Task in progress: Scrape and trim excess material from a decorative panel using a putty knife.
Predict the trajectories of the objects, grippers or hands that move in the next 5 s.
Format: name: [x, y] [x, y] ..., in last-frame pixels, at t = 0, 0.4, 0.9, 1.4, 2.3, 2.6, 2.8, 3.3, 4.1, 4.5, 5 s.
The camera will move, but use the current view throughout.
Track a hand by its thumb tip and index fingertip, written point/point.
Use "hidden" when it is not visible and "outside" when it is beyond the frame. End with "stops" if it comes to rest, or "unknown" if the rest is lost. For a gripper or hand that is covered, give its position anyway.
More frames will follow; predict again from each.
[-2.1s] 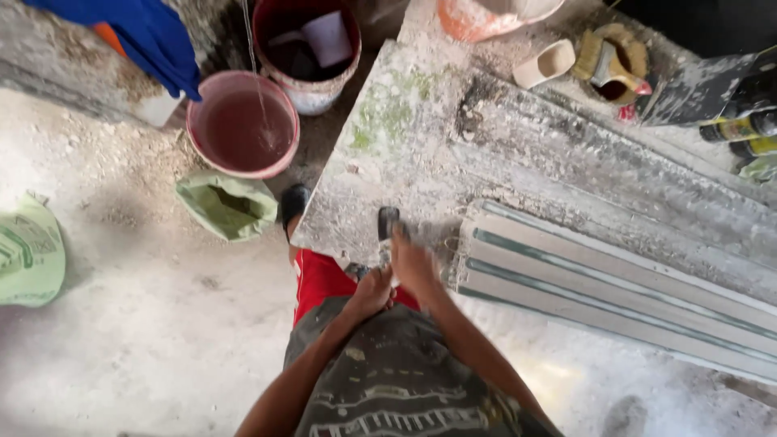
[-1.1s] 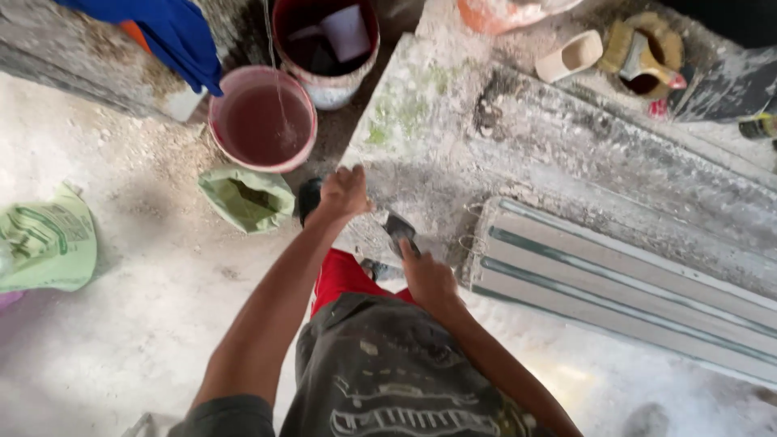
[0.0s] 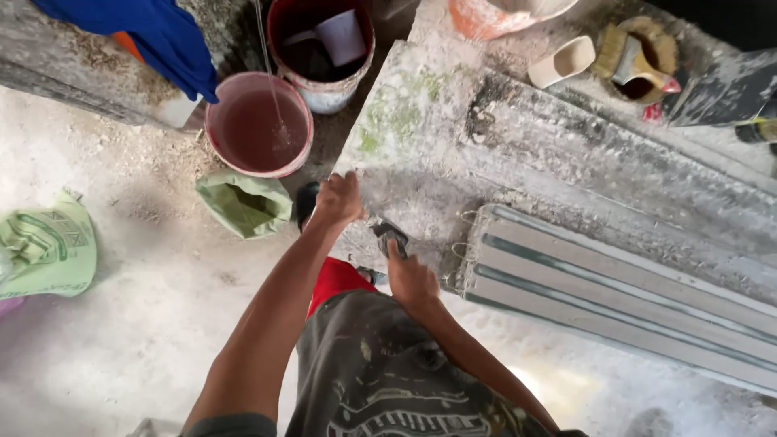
putty knife with dark blade and yellowish handle: [375, 222] [373, 221] [377, 225] [387, 265] [397, 249] [399, 249] [396, 254] [396, 256] [397, 265] [398, 264] [401, 256]
scrub brush with dark head and reddish handle: [395, 246] [392, 232] [409, 250] [417, 251] [430, 237] [417, 257] [418, 242] [428, 233] [413, 246] [408, 258] [429, 246]
left hand: [367, 216]/[351, 186] [366, 215]/[351, 187] [369, 218]/[355, 191] [379, 276]/[351, 278] [381, 263]/[379, 290] [383, 263]/[382, 286] [381, 263]/[381, 283] [380, 267]/[379, 282] [401, 286]/[388, 291] [396, 284]/[378, 277] [400, 286]/[377, 274]
right hand: [394, 263]/[394, 237] [394, 248]/[393, 226] [402, 259]/[403, 241] [408, 261]/[415, 271] [415, 245]/[422, 256] [411, 249]/[416, 260] [408, 250]/[414, 261] [415, 239]/[425, 248] [403, 257]/[417, 264] [404, 265]/[420, 271] [426, 259]/[441, 266]

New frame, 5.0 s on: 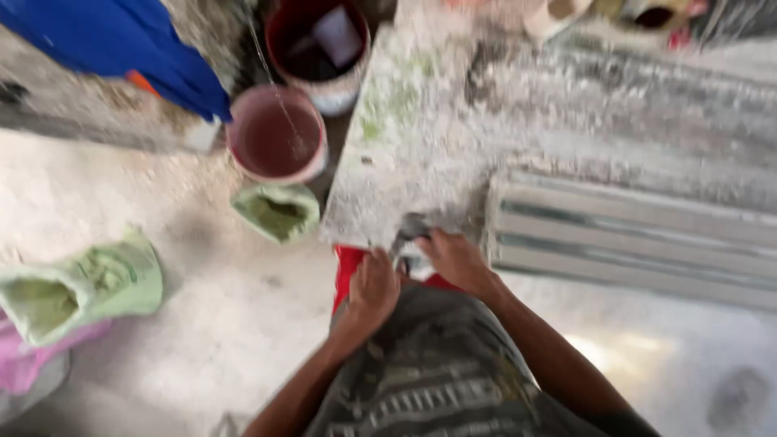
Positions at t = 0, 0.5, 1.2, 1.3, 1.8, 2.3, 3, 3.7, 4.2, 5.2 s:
putty knife with dark blade and yellowish handle: [398, 244] [401, 253] [391, 255] [391, 250] [399, 247] [407, 228] [389, 244] [394, 241] [404, 236] [402, 260]
scrub brush with dark head and reddish handle: [420, 231] [430, 231] [404, 244] [409, 237] [402, 242] [401, 249] [406, 237] [399, 247] [398, 247] [419, 243]
left hand: [400, 274]/[376, 265] [379, 278]/[374, 275] [403, 272]/[371, 257] [403, 270]/[380, 262] [398, 268]/[394, 278] [397, 272]/[374, 260] [385, 272]/[368, 265] [385, 278]/[371, 266] [381, 279]/[383, 262] [385, 274]/[387, 274]
right hand: [418, 244]/[436, 249] [418, 245]/[435, 250] [404, 244]/[423, 258] [409, 239]/[429, 257] [422, 247]/[413, 249] [391, 259]/[414, 268] [403, 249]/[417, 260] [391, 260]/[412, 257] [408, 241]/[423, 258] [410, 245]/[429, 249]

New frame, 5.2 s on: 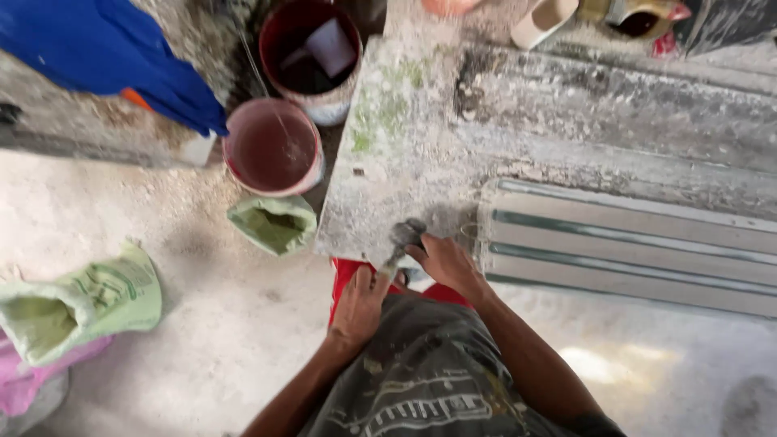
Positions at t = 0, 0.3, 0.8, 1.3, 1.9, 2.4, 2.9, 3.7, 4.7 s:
putty knife with dark blade and yellowish handle: [395, 257] [389, 251] [380, 225] [383, 256] [392, 244] [388, 243] [390, 252] [386, 261] [377, 257]
scrub brush with dark head and reddish handle: [413, 240] [398, 231] [409, 226] [403, 229] [422, 209] [412, 223] [412, 221] [396, 239] [404, 235]
left hand: [378, 272]/[380, 272] [377, 263]/[379, 266] [395, 231]/[392, 231] [395, 256]/[401, 269] [408, 261]/[402, 266] [406, 257]/[406, 269] [396, 253]/[400, 269] [399, 259]/[396, 262] [387, 256]/[390, 271]
right hand: [404, 243]/[423, 246] [399, 262]/[399, 236] [404, 241]/[405, 237] [403, 239]/[417, 249] [410, 224]/[420, 229] [414, 239]/[420, 233] [405, 226]/[419, 211] [377, 233]/[393, 238] [396, 231]/[407, 246]

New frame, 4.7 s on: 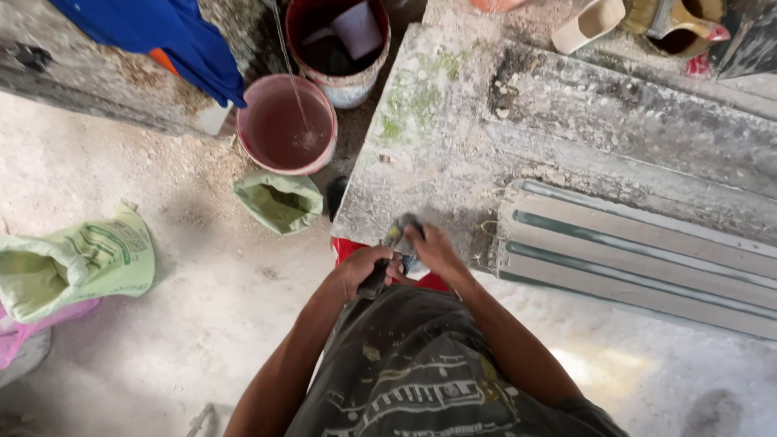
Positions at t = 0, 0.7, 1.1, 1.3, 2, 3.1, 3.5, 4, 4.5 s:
putty knife with dark blade and yellowish handle: [386, 252] [384, 255] [382, 255] [382, 259] [385, 254] [397, 267] [390, 262] [400, 256] [404, 262]
scrub brush with dark head and reddish handle: [414, 233] [409, 231] [413, 233] [410, 241] [414, 227] [424, 235] [407, 260] [421, 242] [445, 232]
left hand: [396, 253]/[398, 268] [393, 247]/[393, 261] [381, 244]/[392, 257] [382, 246]/[394, 260] [382, 251]/[389, 267] [406, 273]/[405, 277] [401, 273]/[392, 277] [410, 270]/[400, 276] [414, 283]/[406, 288]
right hand: [407, 228]/[415, 244] [398, 228]/[411, 246] [401, 232]/[419, 230] [401, 231]/[405, 255] [399, 232]/[418, 240] [418, 235]/[434, 240] [399, 259]/[421, 256] [417, 249]/[436, 248] [429, 231]/[443, 233]

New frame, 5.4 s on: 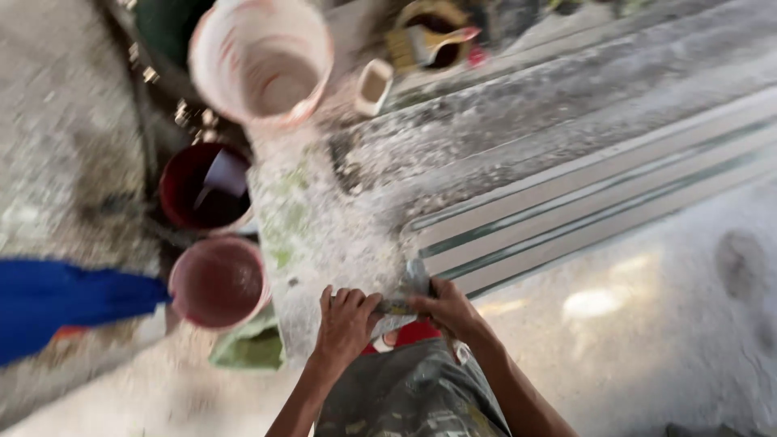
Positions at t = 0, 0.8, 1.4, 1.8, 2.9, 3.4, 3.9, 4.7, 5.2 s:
putty knife with dark blade and yellowish handle: [393, 307] [604, 20] [602, 44] stops
scrub brush with dark head and reddish handle: [422, 285] [574, 73] [584, 129] [478, 290] [442, 308] [441, 299] [436, 300] [442, 276] [438, 274]
left hand: [380, 314]/[378, 299] [478, 274]/[450, 232] [457, 284]/[429, 262] [411, 288]/[382, 270] [434, 271]/[436, 260] [440, 267]/[436, 266] [452, 269]/[439, 272] [420, 296]/[415, 291] [436, 250]/[427, 253]
right hand: [407, 301]/[415, 299] [589, 40]/[586, 46] [595, 102]/[575, 106] [481, 302]/[469, 280] [441, 323]/[442, 303] [434, 309]/[437, 291] [430, 304]/[431, 282] [442, 295]/[443, 275] [434, 286]/[435, 268]

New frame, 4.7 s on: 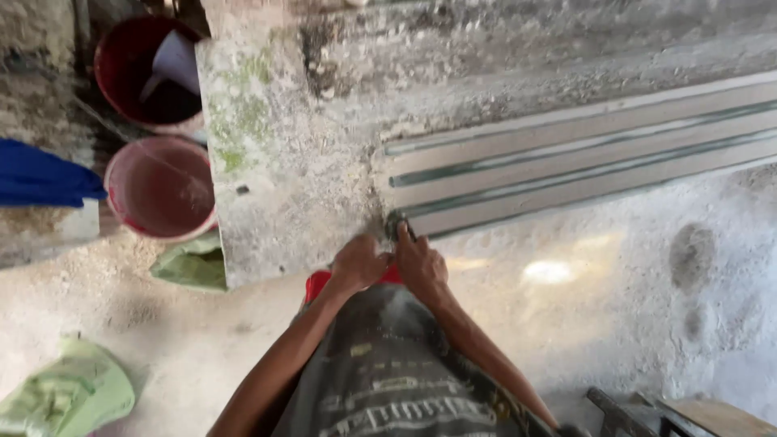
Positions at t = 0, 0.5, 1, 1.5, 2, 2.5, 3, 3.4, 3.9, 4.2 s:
scrub brush with dark head and reddish handle: [401, 229] [397, 226] [394, 235] [393, 212] [394, 204] [392, 207] [398, 207] [395, 196] [456, 222] [462, 233]
left hand: [378, 249]/[373, 244] [400, 201]/[390, 204] [410, 201]/[401, 204] [407, 197]/[398, 204] [394, 249]/[390, 256] [396, 244]/[392, 249] [393, 240]/[388, 248] [394, 239]/[381, 244] [390, 224]/[375, 221] [387, 233]/[377, 233]
right hand: [399, 249]/[403, 228] [392, 240]/[395, 220] [391, 248]/[391, 222] [382, 222]/[384, 204] [393, 219]/[395, 201] [386, 214]/[391, 197] [392, 218]/[397, 201] [389, 208]/[393, 192] [443, 219]/[452, 206] [450, 232]/[460, 220]

